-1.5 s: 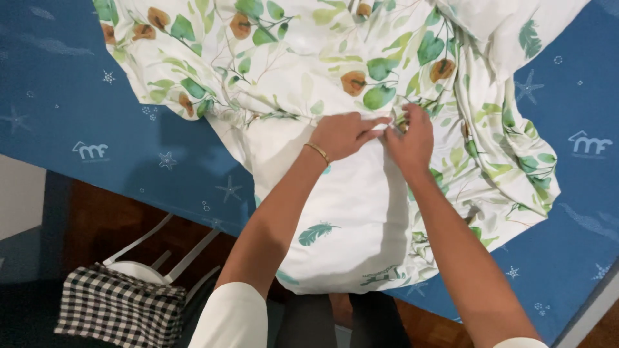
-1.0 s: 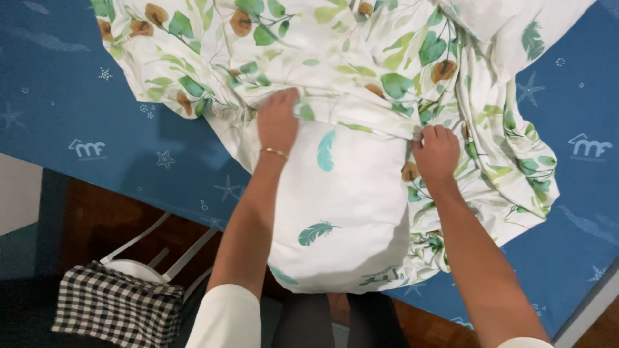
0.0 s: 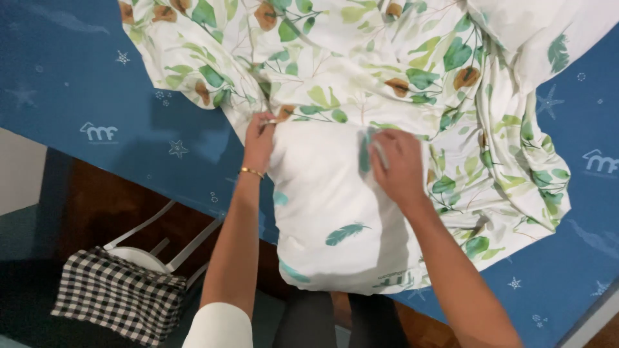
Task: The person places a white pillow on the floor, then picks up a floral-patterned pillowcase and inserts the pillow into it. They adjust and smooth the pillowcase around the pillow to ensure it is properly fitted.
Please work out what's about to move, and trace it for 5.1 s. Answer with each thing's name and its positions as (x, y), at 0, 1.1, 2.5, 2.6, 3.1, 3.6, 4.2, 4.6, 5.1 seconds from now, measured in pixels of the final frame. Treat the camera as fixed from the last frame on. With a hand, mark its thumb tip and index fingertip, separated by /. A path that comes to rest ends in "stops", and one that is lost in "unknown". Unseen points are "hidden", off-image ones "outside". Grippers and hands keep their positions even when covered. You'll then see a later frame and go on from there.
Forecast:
floral leaf-print pillowcase: (343, 77) (352, 68) (347, 69) (347, 69) (346, 67) (345, 80) (348, 103) (342, 107) (347, 105)
left hand: (271, 124)/(273, 117) (300, 121)/(297, 111) (294, 125)/(291, 116) (301, 124)/(296, 120) (300, 109)/(304, 98) (317, 148)/(310, 139) (320, 177)/(313, 174) (279, 140)/(273, 144) (312, 172)/(309, 172)
right hand: (372, 148)/(373, 135) (367, 140)/(367, 134) (309, 167)/(309, 138) (312, 161)/(319, 131) (333, 159)/(328, 142) (402, 123)/(395, 117) (422, 154)/(420, 142) (403, 182)/(402, 172) (396, 168)/(389, 149)

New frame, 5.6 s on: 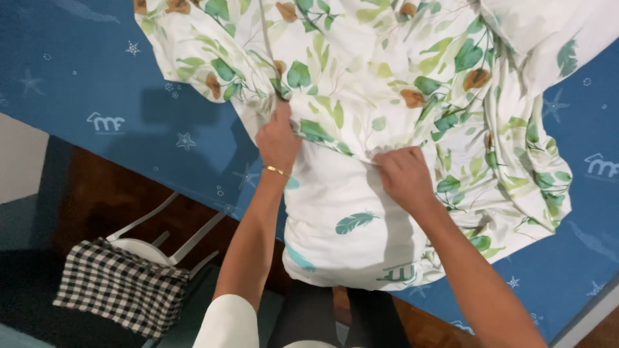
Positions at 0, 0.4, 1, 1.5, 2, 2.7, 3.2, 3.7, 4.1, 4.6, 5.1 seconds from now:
white pillow with teal feather print: (348, 198) (348, 198) (348, 198) (353, 189) (372, 250) (354, 192) (350, 189) (364, 201) stops
floral leaf-print pillowcase: (353, 92) (359, 92) (351, 93) (353, 81) (351, 49) (361, 47) (349, 61) (359, 60) (371, 81) (364, 91) (362, 90)
left hand: (295, 129)/(292, 117) (310, 165)/(310, 164) (294, 161)/(291, 156) (308, 166)/(295, 164) (342, 174)/(327, 139) (319, 144)/(307, 132) (301, 172)/(288, 173) (303, 116)/(299, 106) (312, 147)/(315, 148) (300, 139)/(303, 136) (320, 144)/(321, 133)
right hand: (381, 160)/(376, 156) (437, 143)/(438, 134) (420, 168)/(421, 159) (351, 169)/(373, 139) (376, 154)/(398, 120) (400, 162)/(420, 158) (402, 159)/(418, 150) (422, 123)/(424, 108) (439, 146)/(445, 141) (423, 166)/(429, 156) (429, 154)/(427, 149)

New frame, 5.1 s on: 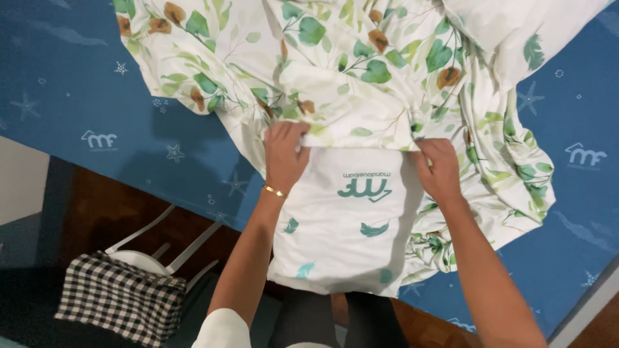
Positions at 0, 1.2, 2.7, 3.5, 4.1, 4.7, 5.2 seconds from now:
white pillow with teal feather print: (348, 193) (348, 193) (348, 193) (341, 202) (367, 285) outside outside
floral leaf-print pillowcase: (348, 92) (349, 107) (347, 105) (342, 96) (360, 101) (345, 110) (350, 140)
left hand: (310, 146)/(310, 135) (304, 183)/(303, 176) (341, 171)/(346, 169) (290, 159)/(273, 144) (326, 205)/(318, 187) (373, 226)/(363, 203) (384, 229)/(384, 217)
right hand: (417, 151)/(415, 146) (422, 151)/(421, 135) (412, 181)/(413, 173) (393, 176)/(403, 160) (402, 186)/(408, 177) (392, 216)/(390, 205) (407, 190)/(411, 184)

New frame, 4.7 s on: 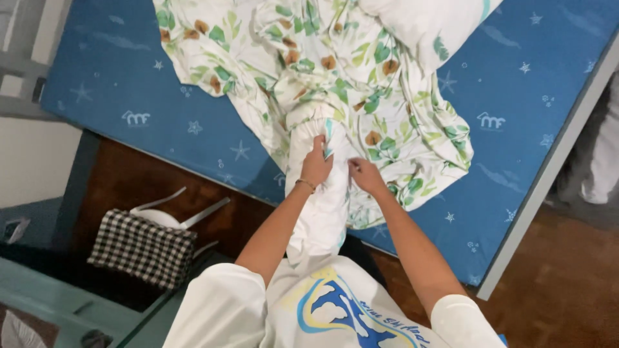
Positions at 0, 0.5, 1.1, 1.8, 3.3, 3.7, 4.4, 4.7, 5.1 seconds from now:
white pillow with teal feather print: (321, 174) (326, 179) (332, 175) (340, 196) (331, 185) (332, 185) (354, 156) (341, 165) (335, 175)
floral leaf-print pillowcase: (314, 82) (315, 91) (323, 97) (325, 114) (323, 101) (331, 109) (341, 49) (328, 90) (322, 105)
left hand: (333, 157)/(326, 143) (337, 149)/(338, 144) (327, 143)/(330, 143) (333, 170)/(335, 166) (324, 128)/(326, 121) (326, 153)/(328, 147) (312, 92)/(310, 78) (305, 137)/(303, 133) (296, 135)/(298, 128)
right hand: (350, 166)/(350, 161) (353, 128)/(355, 123) (360, 138)/(358, 135) (359, 158)/(355, 153) (343, 167)/(351, 166) (350, 161)/(352, 151) (322, 102)/(328, 102) (317, 145)/(323, 143) (309, 163)/(316, 161)

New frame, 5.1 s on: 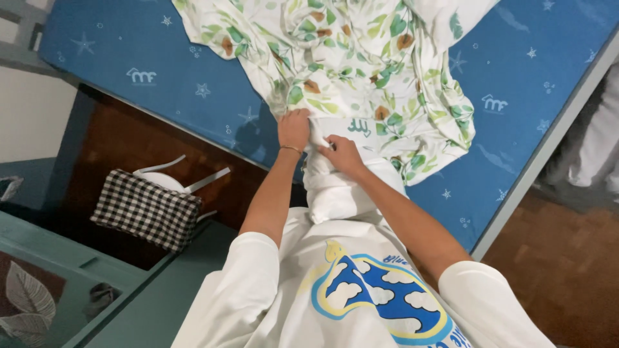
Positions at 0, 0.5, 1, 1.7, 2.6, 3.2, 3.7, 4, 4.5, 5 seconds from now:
white pillow with teal feather print: (348, 159) (335, 167) (327, 167) (335, 179) (345, 178) (351, 173) (370, 171) (366, 165) (346, 161) (343, 149)
floral leaf-print pillowcase: (334, 87) (322, 97) (316, 97) (314, 110) (322, 107) (325, 100) (341, 71) (347, 65) (320, 76) (313, 71)
left hand: (304, 116)/(306, 110) (303, 142)/(307, 138) (300, 147)/(302, 142) (299, 164)/(302, 158) (334, 154)/(335, 144) (333, 150)/(334, 138) (353, 123)/(346, 103) (351, 108)/(347, 97) (321, 119)/(323, 112) (317, 117)/(318, 108)
right hand: (317, 146)/(324, 145) (327, 145)/(326, 142) (336, 130)/(332, 126) (345, 152)/(344, 150) (376, 150)/(382, 153) (395, 133)/(393, 131) (387, 113)/(386, 118) (363, 129)/(363, 127) (333, 155)/(332, 152) (354, 160)/(364, 141)

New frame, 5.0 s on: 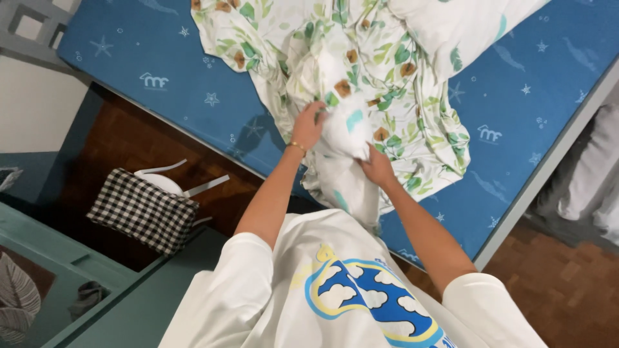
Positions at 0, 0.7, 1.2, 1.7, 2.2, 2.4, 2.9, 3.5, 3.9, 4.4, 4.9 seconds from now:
white pillow with teal feather print: (344, 147) (324, 157) (324, 167) (323, 168) (330, 177) (326, 182) (331, 186) (338, 156) (360, 149) (343, 164) (351, 177)
floral leaf-print pillowcase: (321, 70) (324, 69) (315, 89) (314, 87) (323, 94) (323, 98) (324, 106) (327, 77) (349, 67) (334, 89) (345, 103)
left hand: (323, 113)/(323, 105) (320, 107)/(324, 102) (322, 131)/(325, 128) (319, 132)/(319, 126) (328, 148)/(332, 146) (322, 141)/(324, 136) (323, 158)/(328, 153) (328, 124)/(326, 116) (322, 102)/(316, 96) (312, 119)/(312, 117) (344, 144)/(347, 138)
right hand: (354, 158)/(365, 141) (327, 160)/(332, 154) (342, 121)/(341, 113) (338, 123)/(339, 121) (350, 130)/(347, 130) (343, 156)/(338, 154) (343, 168)/(339, 164) (353, 143)/(358, 142) (344, 116)/(358, 99) (326, 145)/(333, 135) (365, 137)/(366, 133)

